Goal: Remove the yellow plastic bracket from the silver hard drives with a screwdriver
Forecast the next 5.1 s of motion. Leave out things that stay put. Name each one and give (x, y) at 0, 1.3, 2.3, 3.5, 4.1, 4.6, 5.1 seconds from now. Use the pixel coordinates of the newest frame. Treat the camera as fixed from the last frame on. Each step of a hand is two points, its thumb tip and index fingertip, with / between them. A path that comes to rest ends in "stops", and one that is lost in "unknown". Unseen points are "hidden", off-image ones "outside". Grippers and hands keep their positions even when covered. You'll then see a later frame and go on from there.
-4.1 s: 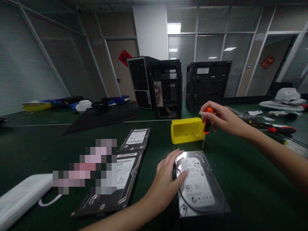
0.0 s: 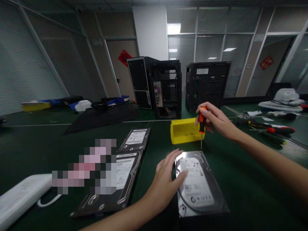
right hand: (202, 111)/(197, 113) (200, 115)/(200, 114) (201, 113)/(200, 114) (202, 113)/(204, 116) (205, 111)/(200, 114) (202, 115)/(200, 114) (207, 111)/(198, 111)

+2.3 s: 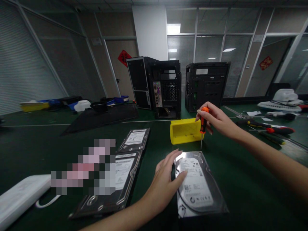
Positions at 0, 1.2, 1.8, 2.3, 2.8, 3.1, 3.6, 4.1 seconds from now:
right hand: (201, 114)/(200, 115) (202, 113)/(203, 116) (204, 111)/(199, 114) (202, 115)/(199, 114) (206, 111)/(197, 112) (202, 116)/(196, 112) (206, 110)/(196, 110) (203, 116)/(200, 115)

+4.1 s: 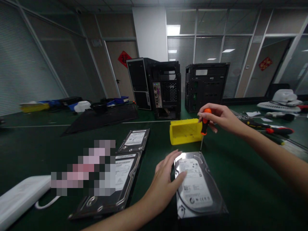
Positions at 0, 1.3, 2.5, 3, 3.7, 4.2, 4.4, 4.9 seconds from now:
silver hard drive with white label: (196, 182) (196, 182) (195, 182) (195, 181) (202, 169) stops
left hand: (184, 171)/(182, 153) (183, 171)/(182, 154) (184, 172)/(178, 149) outside/(197, 161) (219, 211)/(206, 155) (216, 205)/(205, 158) (215, 204)/(209, 163) (218, 205)/(230, 189)
right hand: (202, 116)/(199, 116) (203, 114)/(202, 119) (206, 109)/(194, 111) (203, 112)/(195, 114) (202, 111)/(199, 115) (204, 114)/(205, 116) (198, 110)/(204, 116) (201, 112)/(198, 113)

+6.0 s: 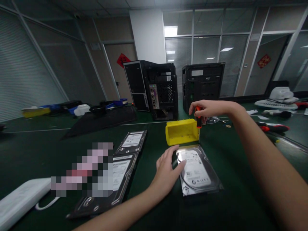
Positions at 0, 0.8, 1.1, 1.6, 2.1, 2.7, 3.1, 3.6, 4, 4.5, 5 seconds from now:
left hand: (184, 161)/(180, 147) (184, 157)/(178, 145) (183, 156)/(178, 145) (182, 158)/(177, 145) (181, 158)/(178, 145) (184, 140)/(185, 139) (186, 137)/(185, 138) (187, 137)/(186, 138) (183, 142)/(181, 142) (180, 149)/(179, 150) (183, 155)/(181, 155)
right hand: (195, 116)/(191, 116) (194, 112)/(194, 114) (188, 112)/(196, 117) (189, 116)/(199, 120) (188, 119)/(197, 121) (198, 117)/(206, 119) (196, 115)/(204, 120) (195, 120)/(201, 122) (196, 119)/(202, 120) (202, 123)/(203, 122) (202, 124)/(200, 120)

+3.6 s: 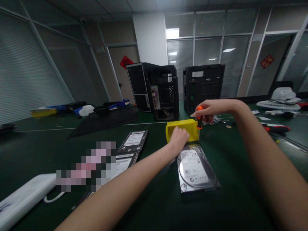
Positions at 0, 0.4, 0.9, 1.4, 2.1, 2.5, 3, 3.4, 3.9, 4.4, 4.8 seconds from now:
left hand: (186, 136)/(186, 137) (182, 141)/(180, 141) (178, 148)/(178, 149) (182, 153)/(180, 154) (179, 160)/(179, 158) (177, 141)/(177, 141) (175, 145)/(174, 145) (174, 143)/(176, 142) (175, 144)/(175, 144) (178, 149)/(177, 148) (176, 149)/(176, 148)
right hand: (193, 119)/(199, 121) (194, 119)/(200, 120) (199, 123)/(201, 122) (200, 124)/(198, 120) (198, 122)/(197, 119) (197, 121)/(199, 119) (195, 108)/(202, 119) (195, 111)/(197, 117) (194, 111)/(196, 118) (192, 114)/(194, 116) (193, 116)/(194, 118)

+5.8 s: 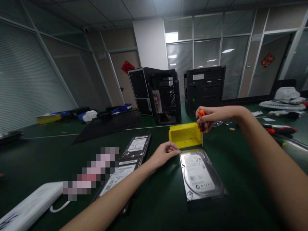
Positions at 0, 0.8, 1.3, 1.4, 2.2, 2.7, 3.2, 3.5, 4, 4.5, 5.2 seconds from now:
left hand: (180, 152)/(179, 150) (176, 151)/(176, 151) (165, 153)/(166, 152) (166, 155)/(166, 154) (166, 151)/(165, 152) (179, 147)/(179, 147) (180, 148)/(179, 150) (178, 147)/(178, 149) (179, 147)/(180, 149) (180, 148)/(181, 150) (181, 148)/(181, 151)
right hand: (197, 121)/(198, 119) (196, 121)/(197, 118) (196, 121)/(196, 119) (196, 122)/(196, 118) (195, 121)/(196, 118) (195, 121)/(196, 118) (197, 117)/(196, 119) (197, 120)/(197, 121) (196, 114)/(196, 123) (194, 118)/(194, 123) (195, 118)/(196, 122)

